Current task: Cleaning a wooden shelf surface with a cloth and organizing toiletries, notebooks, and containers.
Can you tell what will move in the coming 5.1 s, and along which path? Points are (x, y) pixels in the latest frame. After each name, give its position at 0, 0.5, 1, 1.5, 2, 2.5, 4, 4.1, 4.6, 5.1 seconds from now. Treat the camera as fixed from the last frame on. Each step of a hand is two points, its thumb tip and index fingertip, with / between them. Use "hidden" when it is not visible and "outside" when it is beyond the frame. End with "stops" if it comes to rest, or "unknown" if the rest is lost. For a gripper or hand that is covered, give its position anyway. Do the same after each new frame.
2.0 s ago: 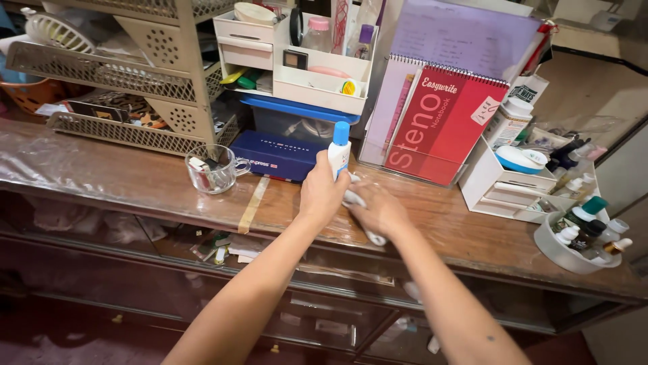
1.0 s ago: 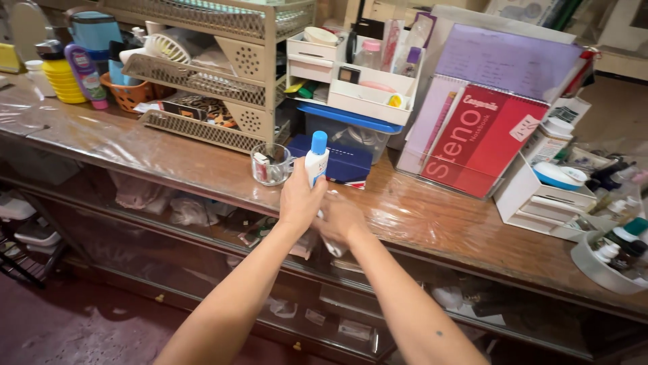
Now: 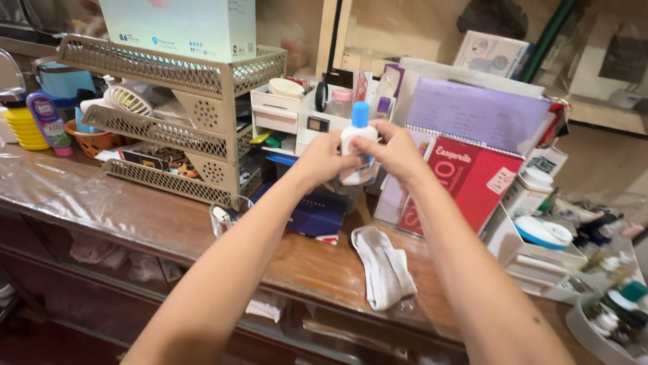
white bottle with blue cap: (357, 147) (379, 99) (382, 104) (383, 100) (390, 91) (362, 90) (349, 114) stops
white cloth: (383, 267) (383, 267) (383, 267) (383, 267) (383, 267) (383, 267) (383, 267) (383, 267) (383, 267) (380, 253)
pink oval brush: (350, 140) (355, 142) (359, 143) (355, 138) (367, 134) (371, 137) (368, 135) (366, 133) (364, 125) (364, 125)
left hand: (358, 161)/(358, 147) (346, 136)/(344, 131) (349, 147)/(349, 141) (357, 139)/(356, 134) (359, 136)/(367, 121) (357, 131)/(350, 111) (336, 128)/(337, 119) (337, 132)/(338, 128) (349, 145)/(341, 125) (361, 221)/(358, 221)
right hand: (357, 142)/(359, 130) (374, 94)/(386, 89) (377, 98)/(389, 94) (379, 96)/(392, 89) (386, 86)/(400, 79) (366, 82)/(375, 71) (369, 120)/(366, 109) (370, 116)/(368, 107) (374, 145)/(381, 147) (369, 264)/(376, 239)

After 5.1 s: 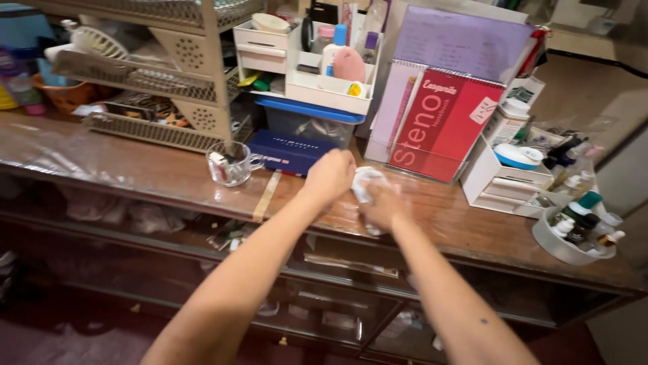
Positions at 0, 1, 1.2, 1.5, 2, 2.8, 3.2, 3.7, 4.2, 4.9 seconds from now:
white cloth: (369, 193) (408, 197) (408, 197) (408, 197) (408, 197) (408, 197) (408, 197) (408, 197) (408, 197) (369, 185)
clear glass mug with small items: (230, 164) (226, 154) (215, 159) (230, 156) (229, 157) (172, 161) (107, 152) (90, 150) (82, 142) (82, 142)
navy blue box: (285, 154) (292, 148) (298, 149) (294, 146) (294, 150) (263, 177) (176, 171) (147, 160) (157, 158) (157, 158)
left hand: (350, 162)/(347, 163) (237, 167)/(210, 128) (223, 167)/(200, 128) (233, 167)/(212, 127) (229, 169)/(211, 130) (168, 167)/(143, 133) (106, 154)/(68, 125) (77, 137)/(19, 101) (225, 141)/(226, 151) (268, 175)/(275, 166)
right hand: (359, 204)/(365, 181) (284, 166)/(289, 135) (285, 170)/(300, 129) (278, 174)/(293, 131) (279, 174)/(304, 133) (251, 197)/(261, 156) (162, 194)/(177, 151) (126, 176)/(140, 140) (239, 147)/(249, 148) (370, 190)/(372, 173)

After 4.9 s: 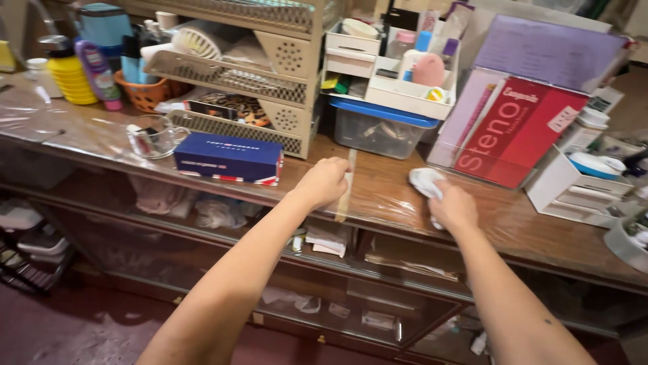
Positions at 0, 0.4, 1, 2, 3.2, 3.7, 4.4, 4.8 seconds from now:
white cloth: (430, 191) (285, 142) (271, 149) (231, 151) (230, 148) (221, 144) (420, 188) (398, 171)
clear glass mug with small items: (152, 137) (152, 137) (152, 137) (152, 137) (132, 138) (101, 125) stops
navy blue box: (229, 157) (248, 161) (253, 168) (287, 173) (205, 152) (189, 145) (174, 143) (174, 143)
left hand: (342, 178)/(347, 169) (235, 154)/(221, 133) (218, 192)/(203, 146) (224, 181)/(219, 151) (135, 135)/(131, 126) (134, 124)/(122, 103) (324, 179)/(325, 172) (332, 170)/(328, 170)
right hand: (434, 196)/(434, 179) (293, 149)/(293, 131) (257, 158)/(262, 154) (206, 163)/(218, 149) (209, 161)/(236, 140) (217, 158)/(227, 135) (410, 199)/(419, 198) (386, 181)/(389, 185)

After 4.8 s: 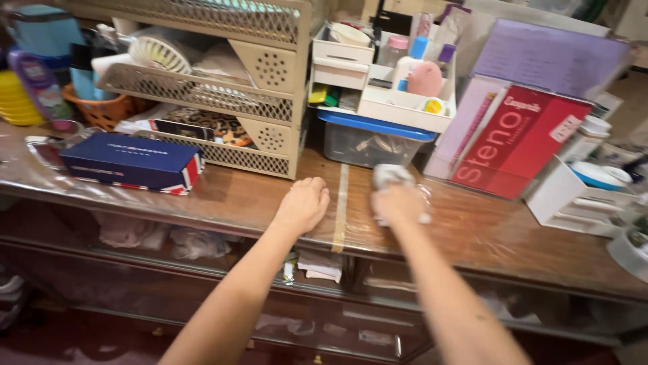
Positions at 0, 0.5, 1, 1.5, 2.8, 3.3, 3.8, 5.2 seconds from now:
white cloth: (396, 186) (376, 180) (447, 206) (497, 218) (487, 213) (482, 257) (403, 255) (485, 195)
clear holder with notebooks and folders: (516, 117) (516, 117) (516, 117) (516, 117) (504, 129) (509, 161) (409, 157) (365, 143)
left hand: (325, 191)/(321, 190) (346, 186)/(333, 183) (422, 192)/(407, 190) (435, 186)/(414, 168) (423, 169)/(403, 156) (412, 202)/(391, 186) (325, 206)/(303, 183) (462, 176)/(448, 164)
right hand: (384, 198)/(387, 201) (377, 193)/(371, 178) (448, 217)/(453, 205) (499, 222)/(515, 192) (502, 213)/(505, 196) (501, 262)/(503, 242) (402, 270)/(419, 241) (486, 206)/(502, 193)

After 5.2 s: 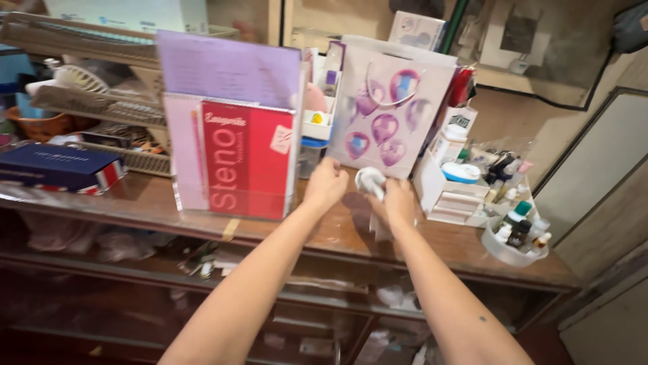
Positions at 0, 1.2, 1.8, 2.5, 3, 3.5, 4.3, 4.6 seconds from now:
white cloth: (375, 191) (380, 222) stops
gift bag with balloon print: (388, 109) (386, 113) (390, 113) (390, 116) (391, 117) (399, 121) (407, 117) (416, 117)
left hand: (339, 170)/(334, 162) (356, 111)/(333, 100) (379, 120)/(331, 91) (380, 114)/(331, 80) (376, 104)/(346, 85) (385, 105)/(354, 96) (403, 86)/(364, 74) (417, 79)/(367, 66)
right hand: (365, 197)/(381, 186) (393, 77)/(389, 67) (403, 79)/(399, 79) (412, 85)/(405, 82) (405, 91)/(426, 62) (417, 90)/(419, 73) (436, 60)/(444, 51) (450, 46)/(459, 35)

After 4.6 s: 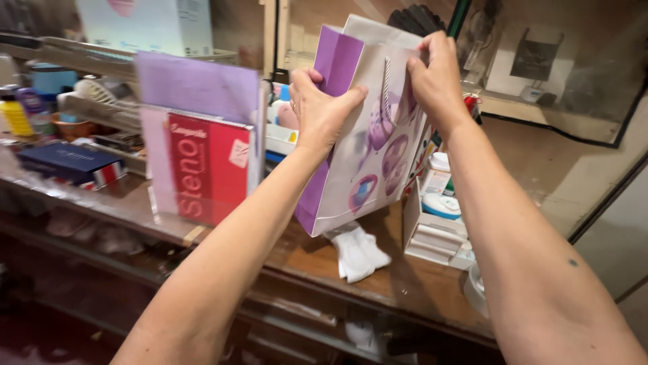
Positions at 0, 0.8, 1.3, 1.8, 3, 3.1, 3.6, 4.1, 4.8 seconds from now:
white cloth: (357, 252) (357, 252) (357, 252) (357, 252) (357, 252) (357, 252) (357, 252) (357, 252) (374, 236)
gift bag with balloon print: (370, 132) (212, 186) outside outside outside outside hidden hidden hidden
left hand: (362, 92)/(315, 79) (68, 185)/outside outside unknown
right hand: (411, 62)/(420, 51) (220, 103)/(233, 86) outside unknown

